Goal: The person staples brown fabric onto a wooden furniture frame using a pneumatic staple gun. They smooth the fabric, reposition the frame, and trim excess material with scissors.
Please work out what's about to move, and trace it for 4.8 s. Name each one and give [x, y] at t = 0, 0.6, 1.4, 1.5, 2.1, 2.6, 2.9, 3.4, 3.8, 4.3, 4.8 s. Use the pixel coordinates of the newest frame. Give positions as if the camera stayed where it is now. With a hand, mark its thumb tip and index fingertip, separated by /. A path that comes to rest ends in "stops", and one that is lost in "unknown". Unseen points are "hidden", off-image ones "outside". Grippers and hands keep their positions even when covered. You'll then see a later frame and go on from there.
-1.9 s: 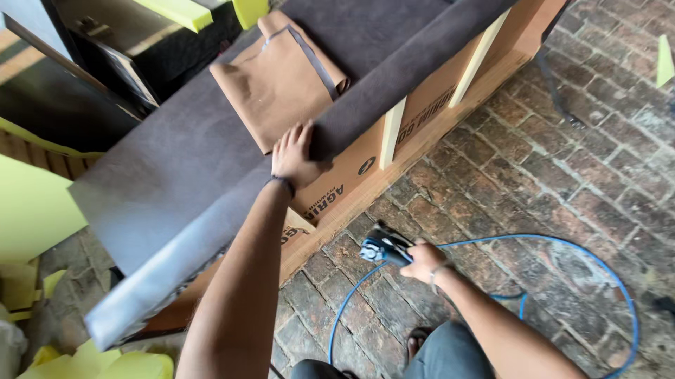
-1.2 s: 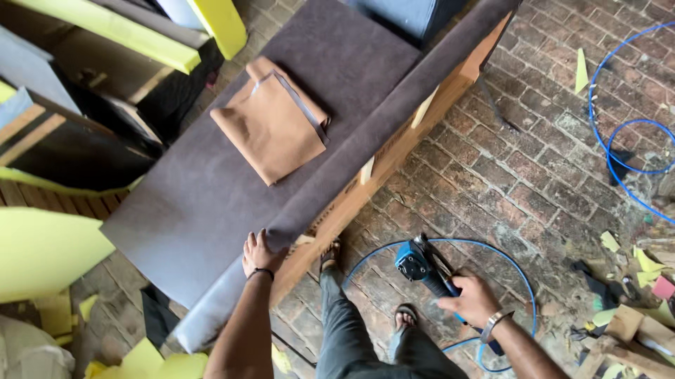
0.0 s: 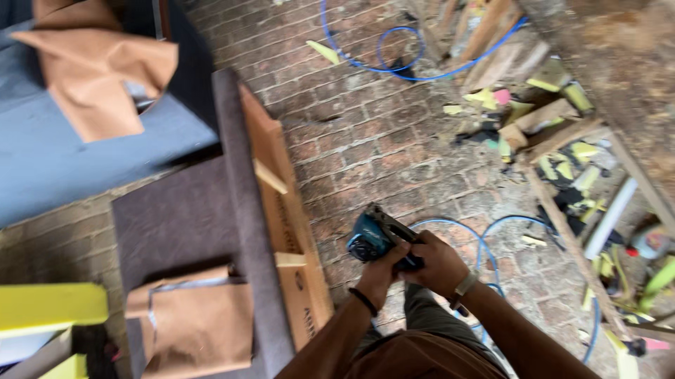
blue pneumatic staple gun: [380, 240] [440, 131] [551, 7] [559, 10] [571, 25] [579, 37] [610, 74] [643, 75] [621, 66] [639, 5] outside
blue-handled pincers: [401, 232] [631, 119] outside stops
left hand: [402, 246]/[405, 245] [436, 154]/[442, 141] [540, 43]/[534, 48] [539, 44]/[534, 47] [530, 52]/[549, 15] [544, 48]/[541, 40] [541, 42]/[534, 47] [567, 41]/[564, 39] [631, 29]/[631, 18] outside/[558, 18] outside
right hand: [399, 279]/[401, 253] [530, 184]/[527, 172] [537, 49]/[554, 50] [537, 40]/[547, 44] [583, 66]/[558, 50] [582, 85]/[564, 66] [615, 107]/[599, 97] [642, 106]/[631, 95] [620, 99]/[607, 83] [627, 68]/[612, 44] [620, 31]/[602, 10]

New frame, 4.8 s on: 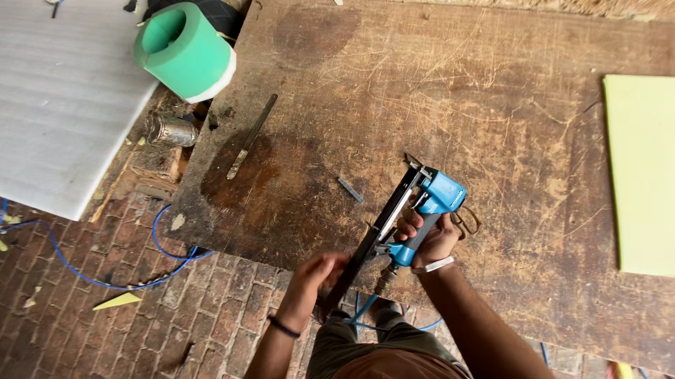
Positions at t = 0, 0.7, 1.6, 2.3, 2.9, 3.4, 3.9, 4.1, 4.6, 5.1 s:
blue pneumatic staple gun: [424, 207] [367, 221] [385, 204] [359, 235] hidden hidden hidden hidden hidden hidden
left hand: [326, 252]/[347, 245] [329, 230]/[361, 252] [331, 378]/[340, 371] outside outside outside outside outside outside outside
right hand: [444, 202]/[416, 203] [404, 191]/[360, 219] [391, 227]/[394, 202] [347, 342]/[338, 325] outside outside outside outside outside unknown

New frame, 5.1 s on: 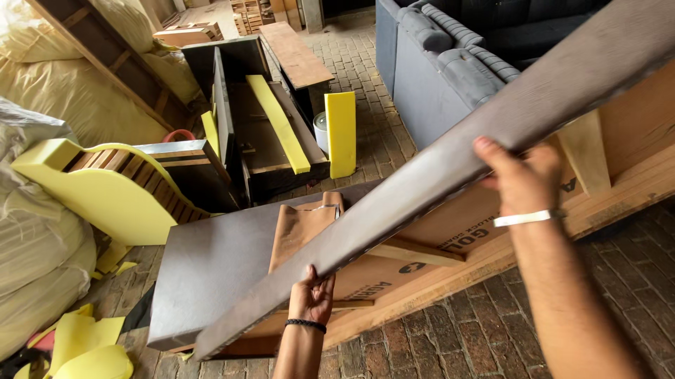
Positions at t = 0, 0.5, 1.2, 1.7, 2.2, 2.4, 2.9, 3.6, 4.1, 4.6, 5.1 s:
wooden furniture frame with brown fabric: [411, 226] [380, 246] [355, 224] [310, 206] [244, 207] [226, 210] [180, 217] [157, 250] [148, 269] [205, 274] [241, 268]
left hand: [308, 268]/[315, 264] [265, 285]/[275, 288] [257, 244]/[233, 217] [233, 254]/[188, 246] [340, 268]/[320, 237] [341, 250]/[318, 230] [260, 242]/[248, 244] [154, 277]/[137, 278] [188, 273]/[128, 294] [191, 270]/[162, 264] [216, 252]/[187, 245]
right hand: [483, 144]/[498, 140] [360, 192]/[367, 191] [480, 202]/[513, 190] [416, 199]/[430, 194] [327, 202]/[343, 195] [313, 210]/[328, 199] [251, 250]/[234, 212] [270, 249]/[267, 243] [249, 311]/[228, 281] [319, 272]/[303, 296] [347, 254]/[332, 252]

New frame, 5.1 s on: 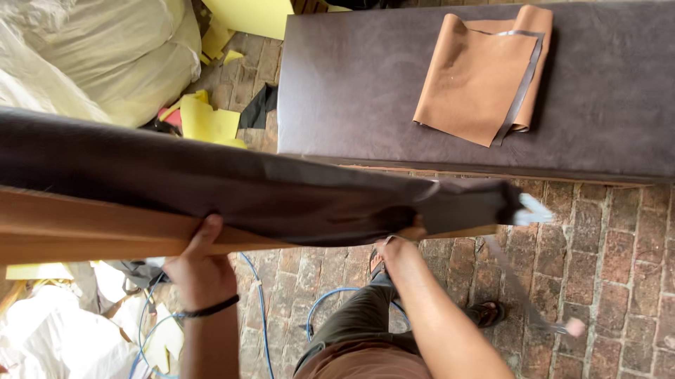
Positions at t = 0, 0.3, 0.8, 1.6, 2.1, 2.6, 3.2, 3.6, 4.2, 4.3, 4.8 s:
wooden furniture frame with brown fabric: [274, 207] [346, 193] [390, 216] [401, 216] [423, 227] [423, 227] [423, 227] [423, 229] [437, 205] [443, 201] [453, 220]
left hand: [217, 219]/[183, 200] [269, 204]/[263, 194] [319, 215]/[318, 211] [327, 209]/[328, 209] [346, 224]/[348, 230] [389, 325]/[431, 352] [402, 284]/[411, 274] [400, 257]/[414, 243] [407, 223]/[431, 218] [408, 220]/[432, 217] [402, 235]/[426, 225]
right hand: [418, 207]/[401, 196] [477, 212]/[460, 207] [495, 217]/[479, 211] [494, 215]/[479, 213] [463, 262]/[461, 262] [370, 353]/[403, 335] outside [429, 273]/[441, 279] [445, 214]/[439, 223] [446, 214]/[440, 224] [444, 247]/[447, 255]

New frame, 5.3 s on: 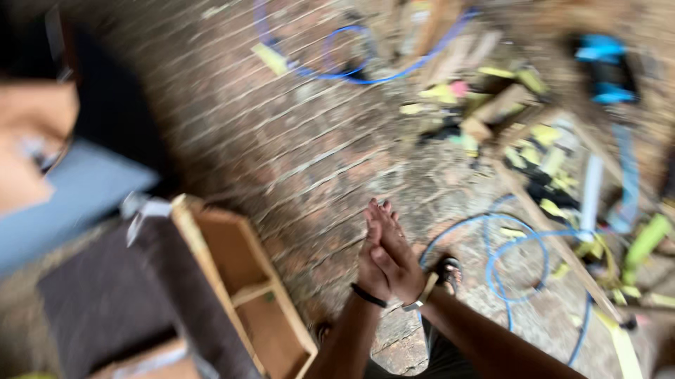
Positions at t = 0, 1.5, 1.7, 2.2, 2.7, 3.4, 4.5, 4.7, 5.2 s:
blue pneumatic staple gun: [605, 69] [605, 69] [623, 81] [638, 45] [458, 78] [277, 192] [144, 303] [146, 292] [140, 287]
large metal scissors: hidden outside outside outside outside [259, 157] [142, 312] [147, 311] [152, 298]
wooden furniture frame with brown fabric: [227, 300] [227, 300] [227, 300] [227, 300] [227, 300] [227, 300] [172, 372] [171, 372] [222, 366]
left hand: [370, 223]/[382, 206] [634, 78]/[613, 81] [649, 86]/[611, 80] [657, 66]/[637, 65] [479, 105]/[462, 96] [310, 219]/[302, 217] [258, 259]/[245, 268] [258, 257]/[246, 265] [251, 265]/[238, 272]
right hand: [381, 244]/[377, 207] outside outside outside [489, 106]/[484, 96] [315, 183]/[299, 174] [203, 291]/[196, 296] [217, 293]/[205, 301] [282, 225]/[279, 230]

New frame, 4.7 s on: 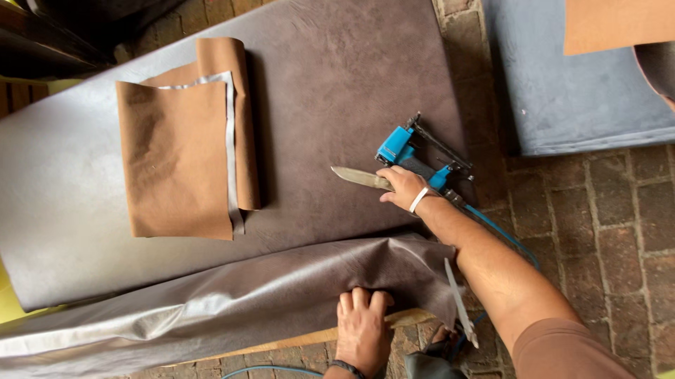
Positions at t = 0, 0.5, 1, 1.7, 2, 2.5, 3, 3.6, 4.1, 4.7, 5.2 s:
large metal scissors: [374, 181] [389, 196] stops
wooden furniture frame with brown fabric: [221, 311] [224, 310] [208, 306] [190, 321] [177, 333] [176, 350] [155, 349] [142, 314] [144, 312] [192, 287] [217, 271]
left hand: [385, 328]/[384, 301] [378, 320]/[377, 297] [367, 300]/[367, 273] [376, 302]/[382, 275] [385, 302]/[381, 275] [439, 285]/[447, 251] [423, 279]/[403, 224] [363, 200]/[361, 195] [384, 200]/[370, 191] [398, 236]/[390, 234] [412, 230]/[405, 229]
right hand: [382, 198]/[380, 178] [435, 295]/[432, 282] [436, 351]/[437, 314] outside/[473, 374] [491, 339]/[467, 343] [489, 280]/[459, 289] [468, 280]/[445, 288] [410, 201]/[403, 214] [435, 226]/[430, 216] [441, 264]/[442, 258] [437, 275]/[450, 283]

